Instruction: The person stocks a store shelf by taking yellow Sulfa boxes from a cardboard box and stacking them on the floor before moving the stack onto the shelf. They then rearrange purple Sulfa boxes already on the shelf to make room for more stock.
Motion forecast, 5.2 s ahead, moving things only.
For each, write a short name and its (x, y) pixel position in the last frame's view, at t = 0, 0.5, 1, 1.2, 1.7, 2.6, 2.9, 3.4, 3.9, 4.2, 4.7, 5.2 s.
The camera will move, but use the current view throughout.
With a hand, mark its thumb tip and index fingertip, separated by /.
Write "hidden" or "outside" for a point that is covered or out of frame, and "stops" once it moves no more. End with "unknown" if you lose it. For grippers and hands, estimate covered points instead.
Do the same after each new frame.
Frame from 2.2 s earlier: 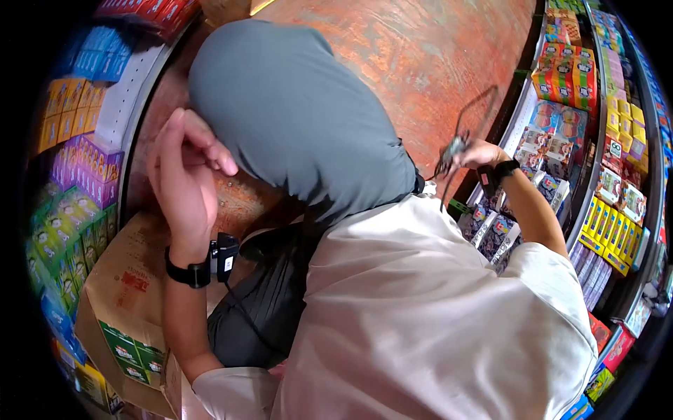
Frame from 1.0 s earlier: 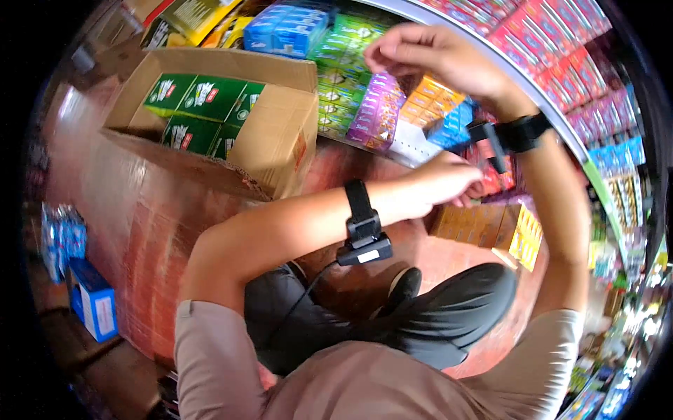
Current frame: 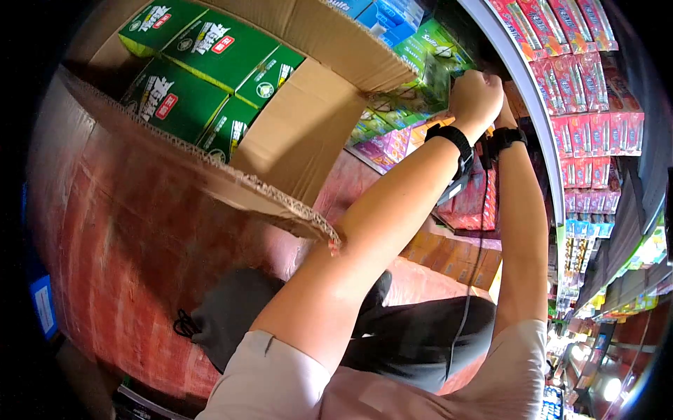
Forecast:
yellow Sulfa box pack: (508, 132) (504, 129) (499, 127) (501, 126) (507, 147) (444, 187) (477, 193) (505, 199) (518, 216) (527, 265) (507, 285) (508, 278)
left hand: (490, 76)/(490, 94) (508, 115)/(500, 118) (484, 126)/(481, 104) (487, 132)/(481, 107) (502, 123)/(489, 117) (438, 165)/(435, 161) (476, 169)/(472, 173) (511, 214)/(506, 191) (520, 194)/(514, 198) (533, 261)/(521, 257) (481, 300)/(514, 259) (489, 297)/(509, 249)
right hand: (483, 90)/(479, 87) (491, 118)/(494, 113) (520, 136)/(506, 131) (520, 131)/(508, 125) (523, 156)/(513, 155) (468, 193)/(452, 191) (497, 205)/(485, 200) (515, 213)/(507, 209) (533, 234)/(525, 228) (543, 271)/(534, 263) (523, 278)/(516, 270) (525, 281)/(513, 273)

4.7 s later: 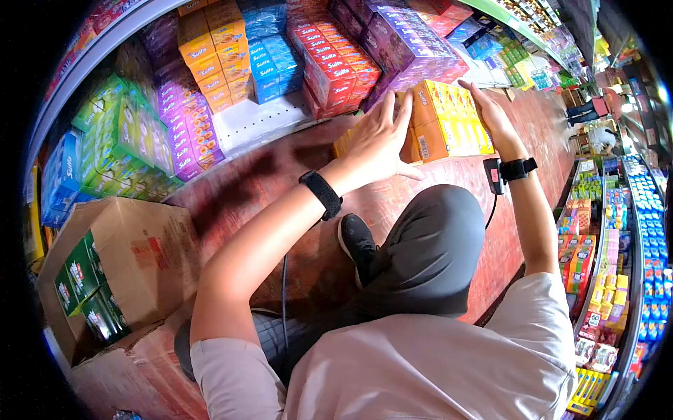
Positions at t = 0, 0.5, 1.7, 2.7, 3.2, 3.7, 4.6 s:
yellow Sulfa box pack: (447, 121) (438, 112) (429, 119) stops
left hand: (419, 177)/(406, 90) (428, 161)/(389, 83) (236, 110)/(246, 105) (203, 153)/(215, 160) (192, 155)/(205, 163) (194, 155)/(204, 161) (190, 155)/(199, 160)
right hand: (471, 88)/(454, 86) (475, 92)/(451, 95) (149, 124)/(153, 132) (181, 88)/(183, 101) (206, 107)/(212, 101) (197, 88)/(202, 89) (188, 94)/(185, 100)

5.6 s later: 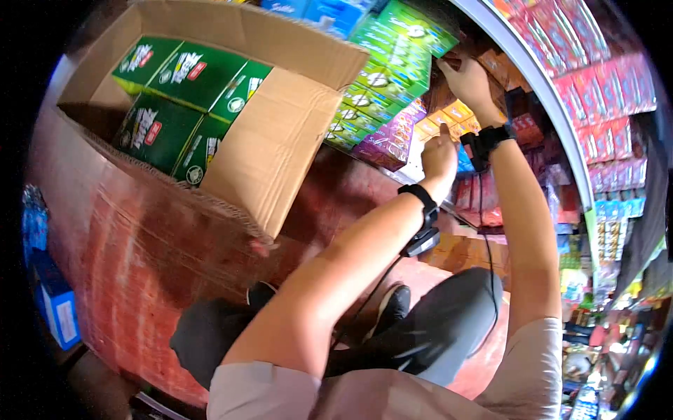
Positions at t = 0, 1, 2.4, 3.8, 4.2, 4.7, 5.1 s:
yellow Sulfa box pack: (459, 111) (459, 111) (459, 111) (480, 102) stops
left hand: (442, 128)/(453, 150) (437, 108)/(429, 118) (452, 130)/(434, 124) (482, 68)/(477, 65) (479, 70)/(478, 68) (477, 72)/(476, 69) (466, 80)/(459, 83)
right hand: (440, 59)/(450, 57) (442, 27)/(449, 12) (448, 19)/(452, 6) (507, 95)/(495, 88) (503, 93)/(491, 88) (504, 90)/(492, 85) (503, 97)/(492, 92)

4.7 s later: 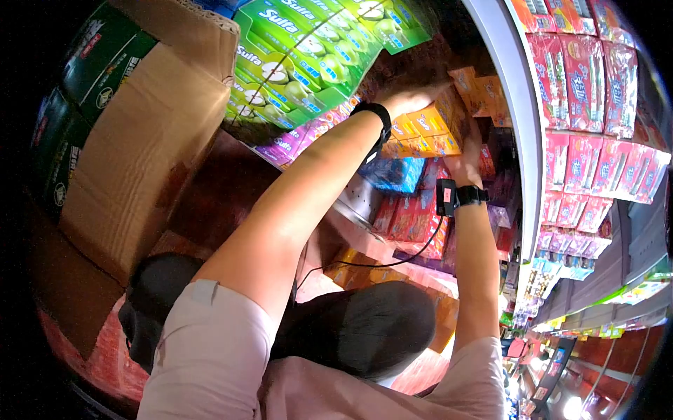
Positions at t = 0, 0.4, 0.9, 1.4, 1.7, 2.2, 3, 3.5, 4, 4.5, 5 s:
yellow Sulfa box pack: (436, 124) (438, 123) (430, 128) (430, 128) (430, 128) (430, 128) (430, 128) (445, 131) (455, 166) (379, 244) (274, 251)
left hand: (443, 84)/(442, 80) (424, 92)/(414, 92) (376, 199)/(360, 170) (405, 235)/(389, 230) (408, 234)/(394, 243) (377, 201)/(374, 204) (414, 143)/(414, 132) (445, 122)/(431, 107) (452, 161)/(432, 138) (356, 212)/(347, 200) (250, 235)/(251, 240)
right hand: (468, 115)/(455, 104) (465, 123)/(453, 112) (460, 134)/(450, 122) (446, 151)/(452, 140) (433, 148)/(439, 145) (402, 138)/(401, 135) (425, 145)/(417, 140) (458, 132)/(439, 120) (468, 157)/(447, 150) (396, 233)/(379, 201) (283, 246)/(283, 227)

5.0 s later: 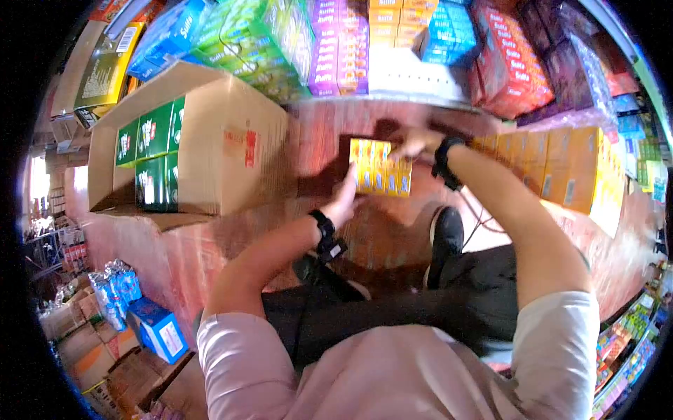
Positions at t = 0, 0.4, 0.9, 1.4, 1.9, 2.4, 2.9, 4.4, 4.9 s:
yellow Sulfa box pack: (400, 6) (400, 6) outside (405, 0) (396, 146) (382, 155) (388, 162) hidden hidden
yellow Sulfa box pack: (397, 19) (397, 19) (397, 19) (397, 19) (397, 19) (397, 19) (397, 19) (389, 146) (385, 158)
left hand: (352, 163)/(364, 170) (371, 92)/(375, 89) outside (406, 6)/(409, 9) (365, 106)/(377, 119) (359, 141)/(371, 145) (354, 122)/(345, 121) (349, 135)/(365, 129) (355, 139)/(365, 136)
right hand: (387, 159)/(386, 145) (353, 70)/(367, 80) outside outside (401, 114)/(395, 126) (389, 142)/(388, 153) (384, 65)/(387, 83) (408, 149)/(408, 158) (394, 150)/(395, 158)

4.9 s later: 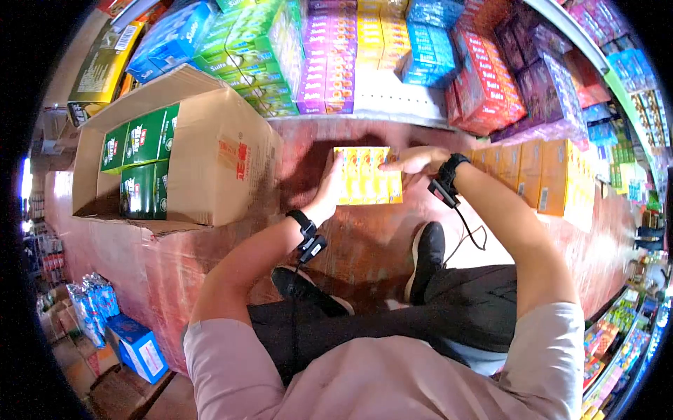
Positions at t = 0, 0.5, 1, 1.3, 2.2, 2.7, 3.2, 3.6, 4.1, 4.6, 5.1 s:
yellow Sulfa box pack: (383, 37) (388, 35) (381, 33) (381, 32) (362, 166) (370, 178) stops
left hand: (340, 155)/(349, 154) (334, 140)/(336, 141) (312, 135)/(317, 134) (322, 130)/(327, 129) (314, 139)/(340, 139) (333, 157)/(340, 149) (327, 105)/(331, 100) (361, 75)/(368, 80) (329, 73)/(341, 88) (335, 93)/(329, 94) (337, 91)/(331, 89)
right hand: (377, 166)/(377, 174) (383, 40)/(374, 48) (383, 33)/(379, 45) (386, 31)/(375, 39) (394, 161)/(394, 170) (385, 155)/(370, 169) (382, 50)/(383, 62) (356, 24)/(351, 36) (347, 31)/(338, 37) (353, 22)/(337, 29) (357, 25)/(351, 41)

